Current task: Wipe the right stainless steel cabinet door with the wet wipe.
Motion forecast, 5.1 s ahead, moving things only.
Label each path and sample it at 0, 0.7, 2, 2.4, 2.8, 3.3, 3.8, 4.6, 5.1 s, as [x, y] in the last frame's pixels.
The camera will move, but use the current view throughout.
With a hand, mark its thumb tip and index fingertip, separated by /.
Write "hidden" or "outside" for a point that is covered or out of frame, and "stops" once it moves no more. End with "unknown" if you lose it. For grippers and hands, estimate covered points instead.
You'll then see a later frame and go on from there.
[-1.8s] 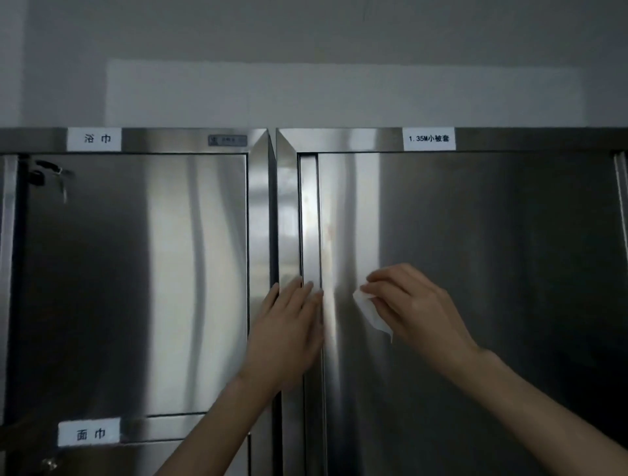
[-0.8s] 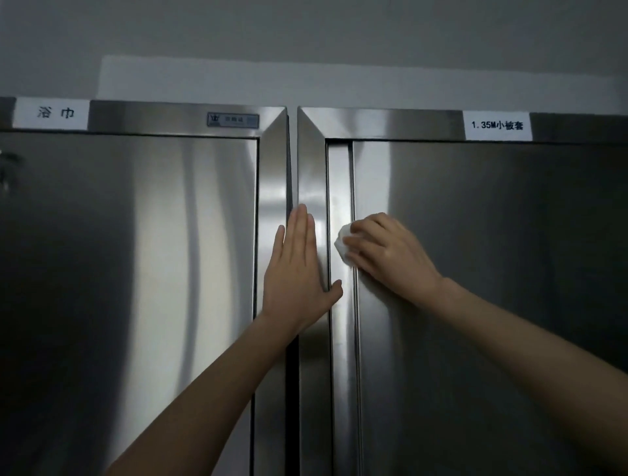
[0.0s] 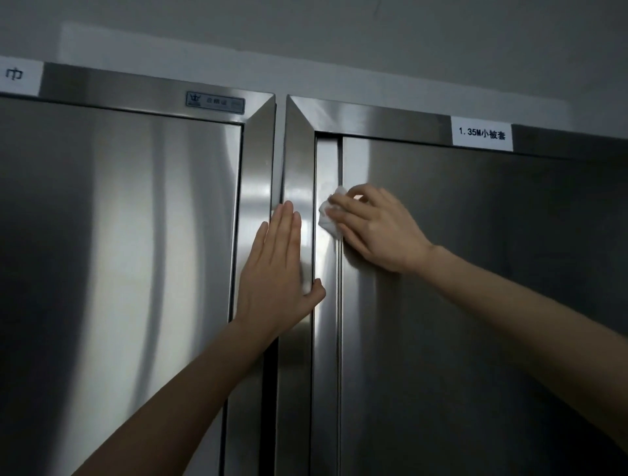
white wet wipe: [331, 214] [328, 178] [321, 180] [326, 202] [331, 228] [325, 293] [324, 402] [330, 336] [332, 379]
left hand: [317, 276]/[293, 215] [318, 274]/[294, 213] [317, 274]/[294, 214] [318, 272]/[294, 215] [318, 274]/[295, 213] [311, 290]/[295, 235] [302, 362]/[294, 308] [302, 406]/[302, 355] [289, 332]/[309, 300]
right hand: [337, 218]/[329, 205] [340, 178]/[336, 172] [327, 174]/[328, 180] [331, 182]/[335, 194] [335, 219]/[335, 222] [324, 279]/[324, 283] [322, 387]/[322, 389] [333, 323]/[335, 323] [335, 367]/[333, 364]

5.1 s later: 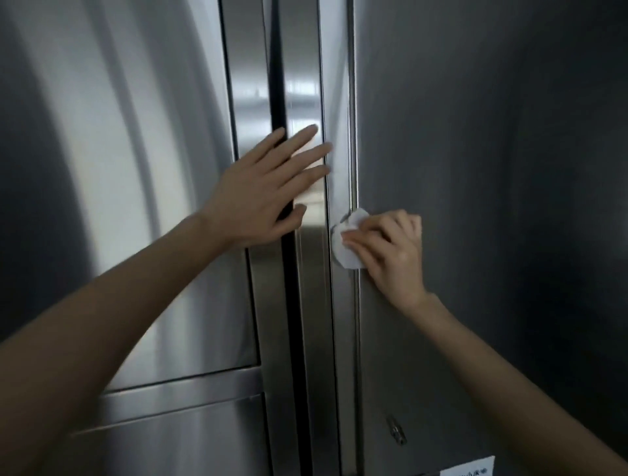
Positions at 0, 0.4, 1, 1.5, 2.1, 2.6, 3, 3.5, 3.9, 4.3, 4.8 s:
white wet wipe: [348, 240] [351, 234] [349, 308] [348, 408] [350, 435] [348, 462] outside outside outside outside outside
left hand: [302, 199]/[320, 165] [314, 200]/[326, 185] [314, 237]/[327, 215] [315, 327]/[334, 297] [315, 326]/[333, 298] [319, 447]/[322, 399] [333, 456]/[323, 408] outside/[327, 444] outside/[328, 469] outside outside
right hand: [351, 228]/[348, 227] [356, 223]/[353, 222] [348, 304]/[343, 301] [345, 406]/[345, 408] [352, 435]/[349, 436] [346, 458]/[346, 459] outside/[367, 470] outside outside outside outside

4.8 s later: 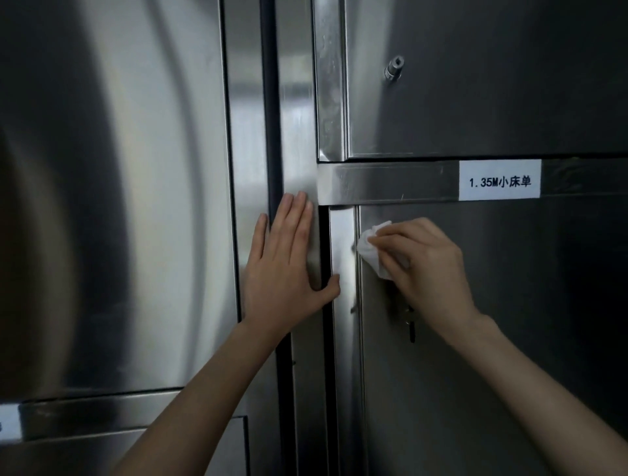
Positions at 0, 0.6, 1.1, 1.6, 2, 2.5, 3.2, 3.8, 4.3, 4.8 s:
white wet wipe: [374, 249] [340, 264] [330, 271] [327, 301] [325, 279] [346, 219] [347, 294] [336, 351] [335, 372] [339, 366]
left hand: [333, 267]/[302, 200] [330, 266]/[302, 204] [303, 280]/[293, 224] [307, 276]/[295, 220] [305, 276]/[294, 222] [324, 256]/[304, 195] [322, 268]/[305, 208] [322, 364]/[299, 304] [313, 370]/[303, 312] [318, 388]/[311, 333]
right hand: [381, 244]/[374, 240] [338, 270]/[338, 266] [328, 275]/[325, 275] [338, 292]/[335, 298] [331, 290]/[330, 288] [350, 220]/[346, 218] [345, 285]/[341, 286] [342, 342]/[340, 344] [338, 368]/[334, 363] [340, 396]/[335, 370]

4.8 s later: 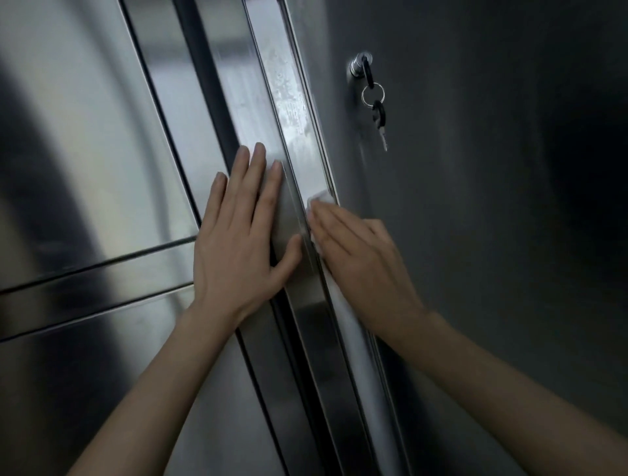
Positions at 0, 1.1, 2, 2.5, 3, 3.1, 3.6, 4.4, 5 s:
white wet wipe: [319, 206] [356, 343] [375, 372] [375, 392] [382, 447] [371, 407] [381, 451] outside outside
left hand: [296, 223]/[271, 156] [315, 289]/[294, 241] [333, 346]/[326, 296] [325, 385]/[324, 337] [342, 390]/[322, 337] [346, 389]/[321, 336] [345, 384]/[317, 336] [372, 443]/[360, 392] [372, 441]/[354, 392]
right hand: [329, 239]/[316, 211] [361, 341]/[351, 344] [381, 375]/[372, 362] [384, 395]/[370, 383] [389, 448]/[379, 440] [379, 412]/[371, 403] [386, 457]/[378, 452] outside outside

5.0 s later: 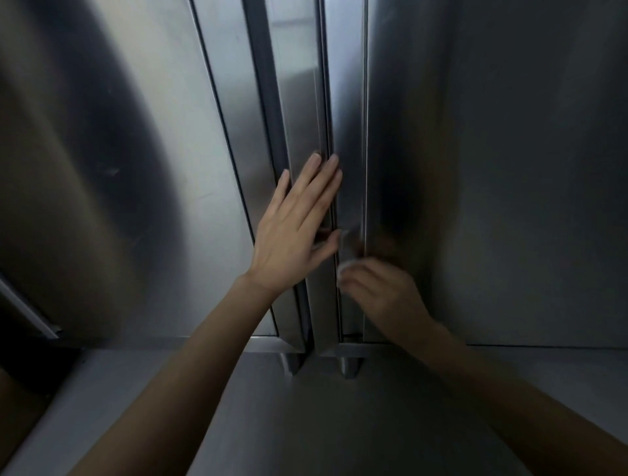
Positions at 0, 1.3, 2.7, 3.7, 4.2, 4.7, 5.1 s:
white wet wipe: [344, 272] [349, 264] [341, 264] [295, 169] [321, 167] [321, 117] outside
left hand: [337, 220]/[331, 163] [334, 222]/[327, 171] [301, 256]/[315, 211] [271, 253]/[283, 195] [270, 259]/[290, 206] [271, 233]/[286, 176] [281, 215]/[292, 158]
right hand: [343, 277]/[341, 277] [345, 253]/[350, 249] [343, 268]/[344, 261] [307, 175]/[307, 162] [323, 184]/[333, 156] [319, 144]/[331, 112] outside

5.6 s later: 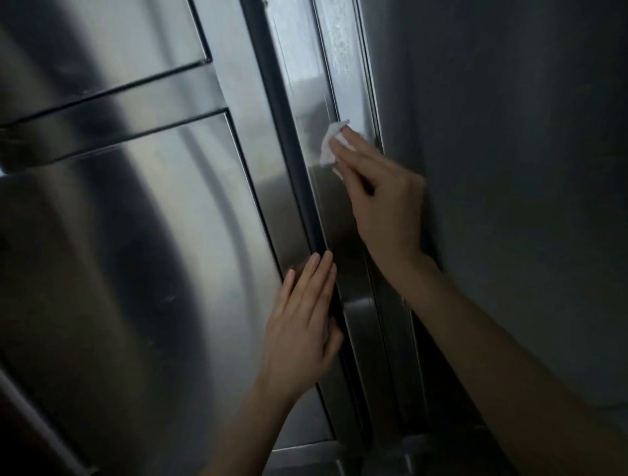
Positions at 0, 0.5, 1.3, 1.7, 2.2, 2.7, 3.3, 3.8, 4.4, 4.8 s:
white wet wipe: [335, 144] [389, 364] [425, 439] [396, 321] [410, 297] outside hidden hidden hidden hidden
left hand: [333, 316]/[332, 260] [373, 322]/[385, 276] [368, 334]/[380, 294] [354, 318]/[356, 270] [357, 346]/[370, 291] [429, 80]/[473, 44] unknown
right hand: [343, 164]/[340, 137] [391, 374]/[386, 353] [421, 443]/[408, 441] [408, 328]/[396, 314] [423, 297]/[410, 291] outside unknown

